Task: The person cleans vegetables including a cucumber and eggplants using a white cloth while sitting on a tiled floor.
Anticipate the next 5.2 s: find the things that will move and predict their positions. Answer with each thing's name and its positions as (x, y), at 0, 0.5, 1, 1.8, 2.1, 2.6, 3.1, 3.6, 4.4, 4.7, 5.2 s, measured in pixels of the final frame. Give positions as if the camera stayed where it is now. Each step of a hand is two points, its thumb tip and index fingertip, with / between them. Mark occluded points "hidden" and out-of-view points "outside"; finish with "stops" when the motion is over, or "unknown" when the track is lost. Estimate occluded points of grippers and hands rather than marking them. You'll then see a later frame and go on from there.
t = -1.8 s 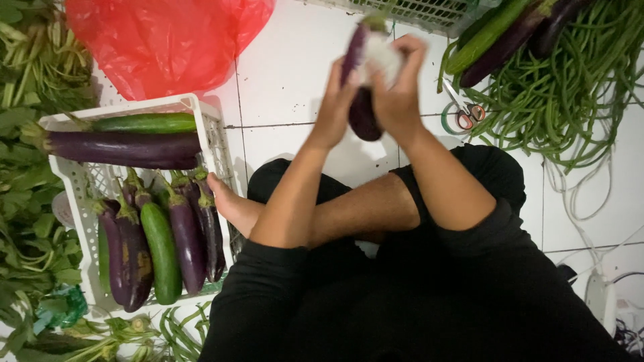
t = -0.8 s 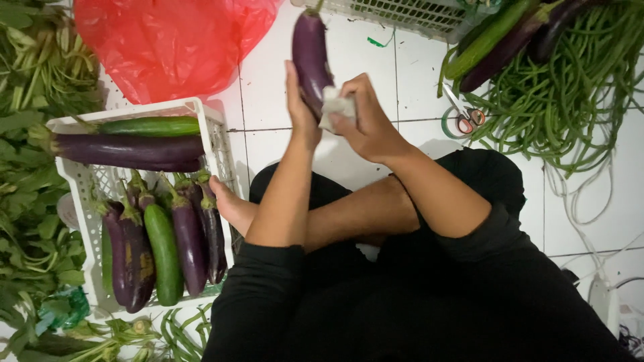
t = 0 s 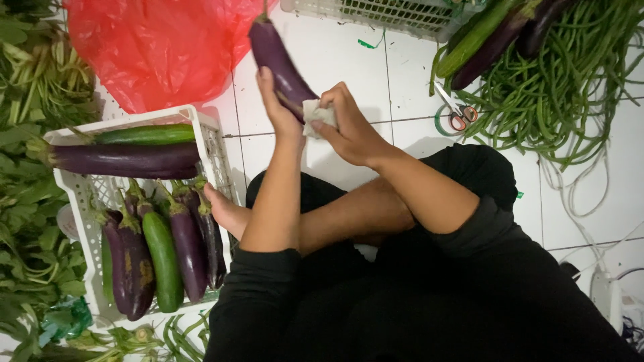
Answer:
purple eggplant with tan scars: (284, 75) (329, 83) (307, 66) (319, 76) (347, 84) (329, 78) (345, 76) (323, 70) (347, 75) (356, 78) (357, 78)
white cloth: (318, 117) (347, 94) (354, 102) (389, 78) (377, 80) (354, 79) (389, 55) (338, 91) (363, 67) (372, 63) (374, 58)
left hand: (267, 73)/(278, 70) (315, 79)/(320, 69) (338, 79)/(315, 48) (345, 86)/(346, 61) (372, 107)/(345, 60) (347, 80)/(338, 77) (344, 75)/(351, 73) (318, 72)/(329, 61) (349, 84)/(341, 60) (359, 88)/(349, 63) (365, 93)/(350, 61)
right hand: (317, 119)/(325, 110) (350, 89)/(353, 83) (366, 69)/(342, 84) (381, 68)/(374, 61) (388, 57)/(366, 68) (355, 72)/(357, 48) (403, 47)/(404, 39) (335, 93)/(336, 53) (368, 65)/(374, 21) (363, 69)/(377, 24) (379, 55)/(389, 16)

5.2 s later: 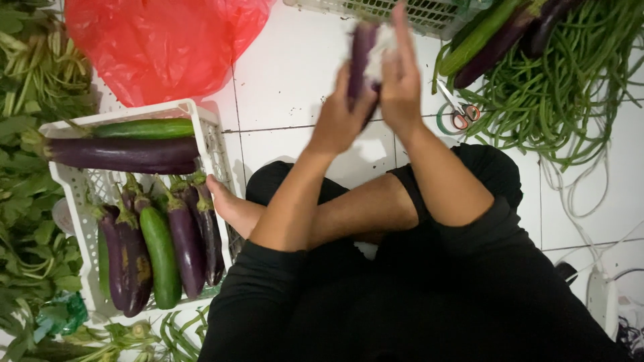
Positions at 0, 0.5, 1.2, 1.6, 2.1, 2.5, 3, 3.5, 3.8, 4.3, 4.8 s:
purple eggplant with tan scars: (361, 74) (301, 58) (286, 58) (319, 52) (317, 70) (342, 78) (347, 76) (355, 85) (352, 89) (359, 122) (378, 182)
white cloth: (379, 54) (320, 99) (317, 107) (352, 109) (392, 72) (420, 70) (423, 69) (421, 59) (394, 58) (410, 91) (424, 156)
left hand: (369, 90)/(353, 57) (293, 66)/(300, 49) (273, 71)/(281, 51) (355, 85)/(319, 43) (334, 75)/(320, 48) (355, 91)/(356, 75) (353, 92)/(358, 67) (372, 106)/(361, 65) (366, 114)/(359, 72) (385, 149)/(370, 101) (399, 202)/(381, 161)
right hand: (384, 52)/(396, 11) (323, 103)/(320, 63) (319, 109)/(310, 73) (359, 64)/(339, 92) (411, 51)/(399, 30) (414, 59)/(399, 58) (417, 69)/(400, 54) (463, 46)/(428, 23) (413, 47)/(407, 27) (428, 81)/(399, 94) (452, 134)/(413, 141)

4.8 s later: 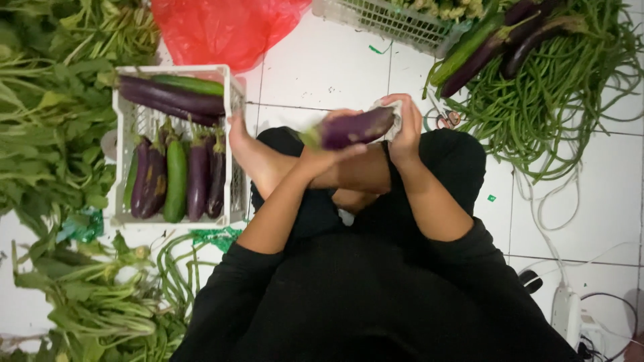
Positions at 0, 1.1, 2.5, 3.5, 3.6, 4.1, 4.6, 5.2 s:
purple eggplant with tan scars: (352, 129) (377, 191) (397, 72) (399, 70) (399, 74) (395, 69) (392, 59) (406, 92)
white cloth: (390, 117) (418, 174) (440, 86) (439, 80) (437, 85) (427, 83) (386, 108) (421, 65)
left hand: (365, 146)/(357, 114) (394, 215)/(387, 175) (407, 84)/(409, 69) (409, 82)/(411, 67) (409, 91)/(411, 69) (408, 79)/(405, 57) (412, 74)/(390, 59) (411, 83)/(412, 77)
right hand: (411, 98)/(385, 105) (429, 170)/(407, 161) (456, 77)/(438, 69) (447, 69)/(434, 68) (446, 72)/(435, 73) (436, 71)/(428, 73) (400, 93)/(390, 85) (426, 62)/(432, 46)

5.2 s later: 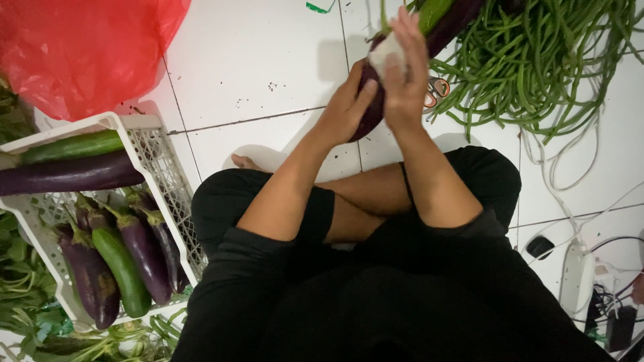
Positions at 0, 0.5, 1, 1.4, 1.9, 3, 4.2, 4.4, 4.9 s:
purple eggplant with tan scars: (372, 88) (355, 75) (322, 60) (332, 67) (333, 66) (295, 61) (376, 83) (345, 70) (358, 70)
white cloth: (386, 56) (364, 69) (343, 101) (347, 89) (358, 84) (341, 100) (419, 59) (421, 70) (429, 70)
left hand: (377, 80)/(377, 58) (346, 60)/(360, 49) (303, 60)/(322, 41) (320, 47)/(318, 47) (357, 61)/(336, 39) (291, 46)/(281, 32) (391, 103)/(376, 69) (363, 70)/(356, 61) (373, 75)/(367, 61)
right hand: (393, 53)/(398, 19) (365, 62)/(377, 26) (336, 93)/(337, 56) (335, 89)/(349, 44) (363, 94)/(373, 38) (347, 82)/(334, 69) (418, 47)/(408, 53) (421, 47)/(411, 53) (429, 50)/(419, 51)

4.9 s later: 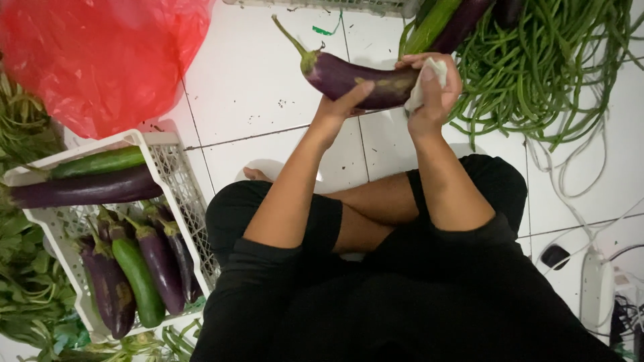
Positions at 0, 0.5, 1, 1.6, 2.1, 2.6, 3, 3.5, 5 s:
purple eggplant with tan scars: (360, 85) (350, 79) (376, 91) (320, 63) (342, 65) (362, 68) (379, 94) (381, 88) (340, 152)
white cloth: (427, 82) (411, 81) (400, 88) (358, 104) (413, 71) (418, 72) (403, 74) (402, 77) (383, 134)
left hand: (374, 89)/(369, 77) (360, 77)/(356, 73) (390, 108)/(375, 87) (323, 63)/(311, 58) (347, 74)/(343, 51) (356, 79)/(360, 58) (383, 98)/(385, 75) (370, 86)/(375, 69) (339, 146)/(339, 122)
right hand: (425, 64)/(416, 66) (407, 61)/(400, 61) (420, 59)/(390, 62) (365, 86)/(351, 88) (458, 54)/(420, 41) (449, 67)/(428, 56) (404, 67)/(415, 61) (407, 71)/(411, 70) (393, 137)/(392, 108)

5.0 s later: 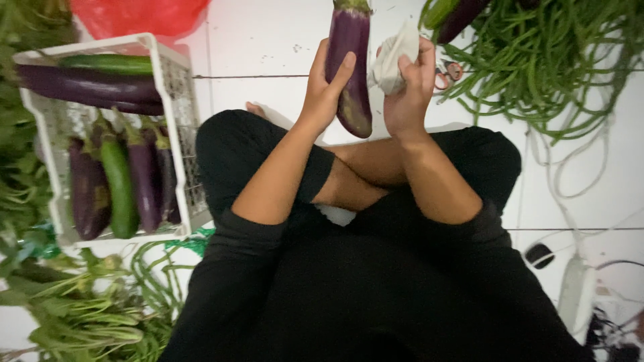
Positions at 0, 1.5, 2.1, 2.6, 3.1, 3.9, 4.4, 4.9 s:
purple eggplant with tan scars: (349, 68) (357, 61) (356, 57) (386, 70) (355, 55) (311, 39) (341, 72) (346, 66)
white cloth: (394, 58) (388, 69) (375, 75) (413, 40) (359, 71) (360, 73) (411, 70) (361, 77)
left hand: (350, 53)/(353, 40) (361, 63)/(357, 42) (363, 68)/(368, 48) (378, 94)/(374, 52) (341, 79)/(350, 38) (300, 40)/(328, 30) (338, 52)/(342, 40) (356, 61)/(351, 35)
right hand: (404, 58)/(407, 34) (382, 74)/(394, 48) (368, 79)/(389, 29) (408, 37)/outside (360, 68)/(359, 32) (357, 77)/(361, 45) (402, 60)/(406, 59) (359, 75)/(376, 26)

